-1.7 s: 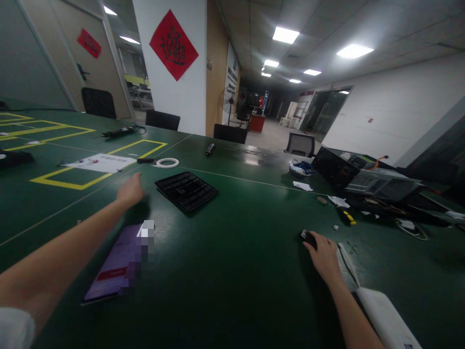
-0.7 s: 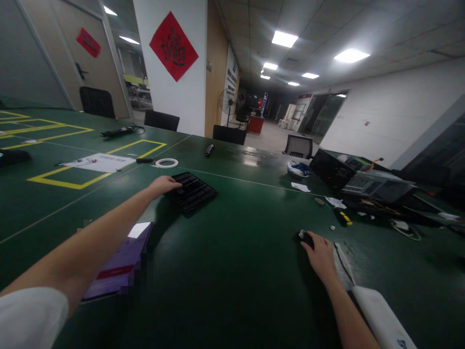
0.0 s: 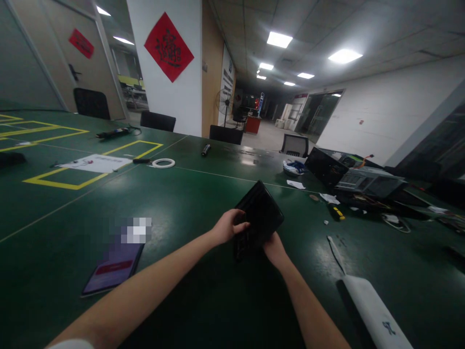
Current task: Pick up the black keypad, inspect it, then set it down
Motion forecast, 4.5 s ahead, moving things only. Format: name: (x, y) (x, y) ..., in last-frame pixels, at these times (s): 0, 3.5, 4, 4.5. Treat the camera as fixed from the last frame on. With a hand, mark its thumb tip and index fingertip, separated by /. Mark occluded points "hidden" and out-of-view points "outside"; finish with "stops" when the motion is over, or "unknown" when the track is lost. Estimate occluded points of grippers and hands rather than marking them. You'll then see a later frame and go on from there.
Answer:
black keypad: (257, 219) (256, 235) (241, 206) (178, 189)
small black mouse-like controller: hidden hidden (267, 222) (303, 229)
left hand: (248, 226)/(245, 217) (238, 221)/(239, 222) (229, 207)/(224, 203) (181, 186)/(171, 191)

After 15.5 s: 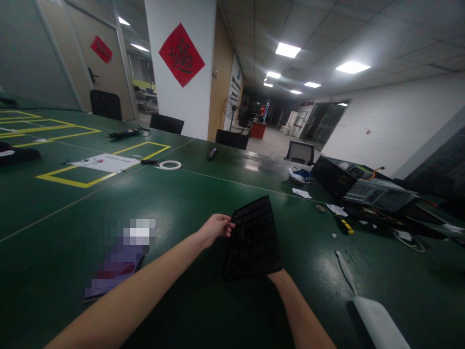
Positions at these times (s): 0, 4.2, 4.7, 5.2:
left hand: (231, 221)/(232, 221) (237, 234)/(243, 232) (234, 224)/(238, 226) (244, 239)/(241, 230)

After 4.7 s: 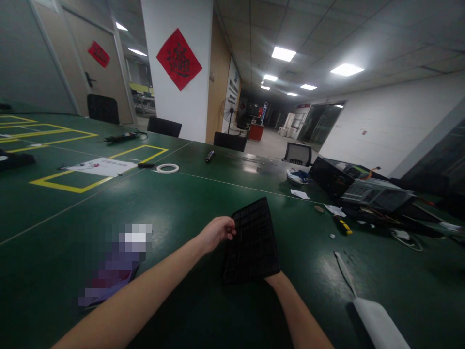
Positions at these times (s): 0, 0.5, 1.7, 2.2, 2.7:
black keypad: (251, 242) (253, 242) (169, 196) stops
left hand: (233, 227)/(236, 229) (243, 242)/(240, 233) (125, 201)/(128, 191) (122, 207)/(113, 210) (150, 180)/(147, 183)
right hand: (254, 242)/(248, 237) (253, 240)/(246, 236) (307, 242)/(312, 236) stops

